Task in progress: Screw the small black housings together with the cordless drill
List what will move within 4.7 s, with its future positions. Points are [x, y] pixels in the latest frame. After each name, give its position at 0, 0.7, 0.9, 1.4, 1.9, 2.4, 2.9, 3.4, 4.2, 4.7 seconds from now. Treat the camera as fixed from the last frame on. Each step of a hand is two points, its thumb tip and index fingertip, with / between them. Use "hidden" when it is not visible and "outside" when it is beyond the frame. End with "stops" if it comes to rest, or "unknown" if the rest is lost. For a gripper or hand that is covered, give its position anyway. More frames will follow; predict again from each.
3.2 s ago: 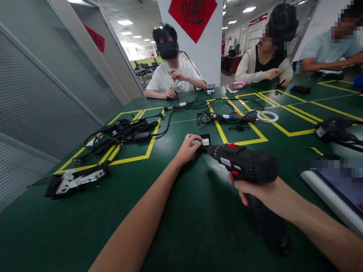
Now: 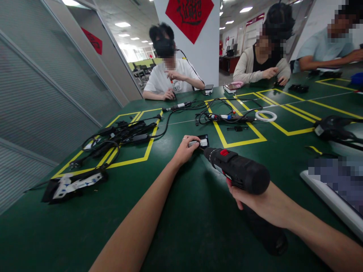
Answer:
right hand: [230, 192]/[228, 189] [230, 191]/[225, 166] [230, 191]/[224, 177] [230, 193]/[226, 185] [231, 193]/[223, 169] [230, 193]/[227, 189] [229, 193]/[228, 188] [229, 191]/[226, 187] [230, 193]/[226, 186] [230, 192]/[225, 181]

